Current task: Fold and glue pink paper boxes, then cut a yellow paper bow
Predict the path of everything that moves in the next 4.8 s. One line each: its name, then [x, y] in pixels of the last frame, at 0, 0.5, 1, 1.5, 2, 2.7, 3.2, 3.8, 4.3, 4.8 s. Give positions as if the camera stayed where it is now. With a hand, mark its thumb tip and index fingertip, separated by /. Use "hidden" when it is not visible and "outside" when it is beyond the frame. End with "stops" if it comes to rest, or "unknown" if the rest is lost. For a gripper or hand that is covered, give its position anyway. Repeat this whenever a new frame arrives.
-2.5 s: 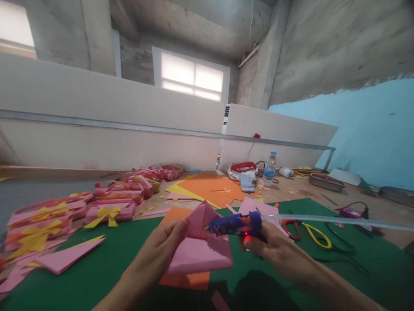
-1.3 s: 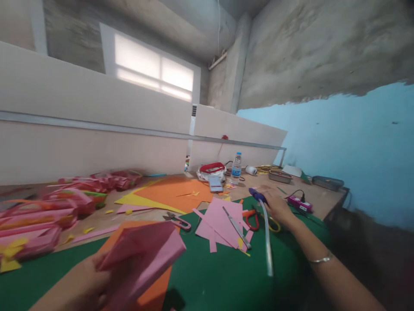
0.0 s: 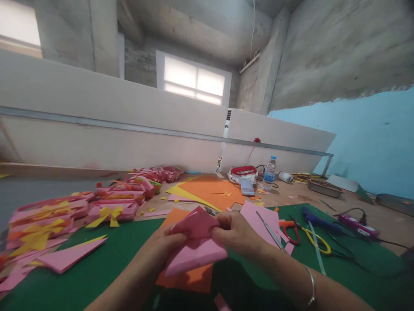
folded pink paper box: [196, 241] [202, 248] [202, 244] [203, 250] [205, 246] [202, 253] [203, 246] [196, 235] [203, 240] [206, 239]
left hand: [194, 240]/[202, 232] [194, 244]/[203, 225] [191, 238]/[200, 225] [199, 237]/[200, 225] [204, 238]/[204, 234] [198, 239]/[194, 254] [192, 231]/[187, 247] [202, 236]/[194, 222] [199, 252]/[200, 236] [203, 230]/[198, 236]
right hand: [214, 235]/[213, 240] [218, 235]/[210, 226] [222, 235]/[210, 226] [226, 238]/[208, 233] [211, 233]/[207, 237] [207, 245]/[205, 243] [216, 228]/[224, 241] [207, 258]/[202, 219] [214, 220]/[210, 230] [213, 222]/[213, 236]

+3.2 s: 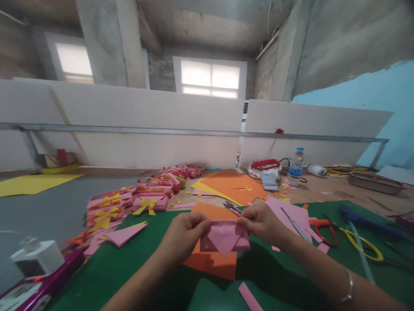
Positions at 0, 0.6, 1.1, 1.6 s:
folded pink paper box: [224, 237] [217, 225] [224, 230] [227, 230]
left hand: [213, 222]/[209, 236] [223, 227]/[215, 214] [220, 242]/[221, 227] [224, 222]/[219, 227]
right hand: [236, 221]/[244, 234] [228, 247]/[222, 211] [233, 213]/[231, 223] [232, 214]/[233, 228]

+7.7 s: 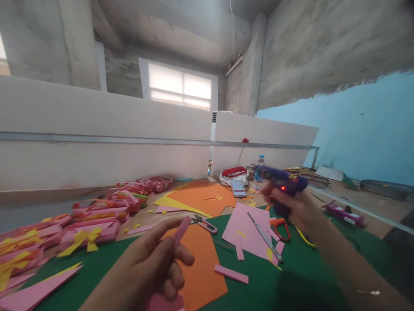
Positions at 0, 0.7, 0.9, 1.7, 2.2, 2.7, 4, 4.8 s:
blue hot glue gun: [282, 182] [222, 244] [223, 245] [223, 241] [217, 248] [218, 249] [305, 218] [305, 218]
long pink paper strip: [180, 233] [175, 234] [178, 236] [177, 239] [172, 250] [168, 253] [171, 243] [185, 264]
left hand: [187, 226]/[186, 221] [183, 231]/[183, 225] [186, 233]/[186, 226] [185, 233]/[186, 230] [184, 235]/[181, 245] [184, 236]/[180, 245] [184, 232]/[174, 232] unknown
right hand: [271, 192]/[266, 190] [211, 259]/[217, 251] [210, 256]/[221, 254] [211, 251]/[220, 247] [211, 247]/[217, 240] [214, 243]/[216, 243] [207, 228]/[198, 231] [196, 262]/[206, 260]

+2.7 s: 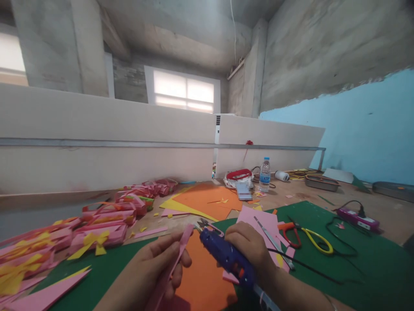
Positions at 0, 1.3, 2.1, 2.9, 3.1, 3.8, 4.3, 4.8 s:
folded pink paper box: [176, 304] [176, 304] hidden outside outside [182, 265] [175, 249] [179, 249]
blue hot glue gun: [226, 254] [318, 221] stops
long pink paper strip: [176, 257] [180, 248] [193, 270] [189, 286] [194, 286] hidden hidden hidden
left hand: [192, 241]/[188, 250] [192, 237]/[181, 236] unknown
right hand: [222, 248]/[224, 248] [214, 232]/[206, 235] [205, 268]/[215, 266] [195, 289]/[205, 283] [200, 284]/[201, 285] [210, 257]/[214, 263] [202, 255]/[209, 266] [210, 253]/[208, 257]

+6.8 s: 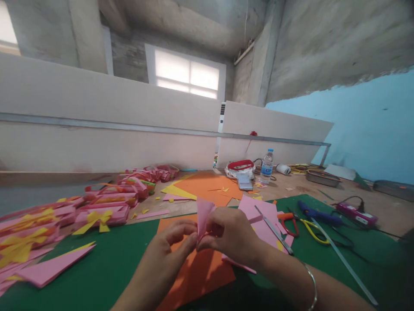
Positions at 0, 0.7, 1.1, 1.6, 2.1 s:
folded pink paper box: [204, 221] [195, 213] [193, 213] [195, 222] [194, 224]
long pink paper strip: hidden [199, 209] [198, 210] [197, 214] [196, 221]
left hand: [204, 232]/[202, 236] [184, 214]/[182, 221] [179, 211]/[175, 222] [185, 210]/[186, 200] [183, 213]/[175, 201]
right hand: [195, 243]/[211, 238] [221, 212]/[221, 211] [221, 214]/[221, 207] [220, 215]/[224, 208] [214, 223]/[218, 215]

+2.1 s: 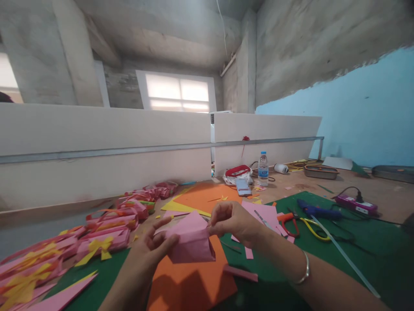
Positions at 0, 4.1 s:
folded pink paper box: [190, 238] outside
long pink paper strip: [192, 235] [201, 294]
red and yellow handled scissors: [301, 225] [241, 299]
left hand: [179, 229]/[172, 218] [209, 301]/outside
right hand: [207, 235]/[212, 226] outside/[231, 304]

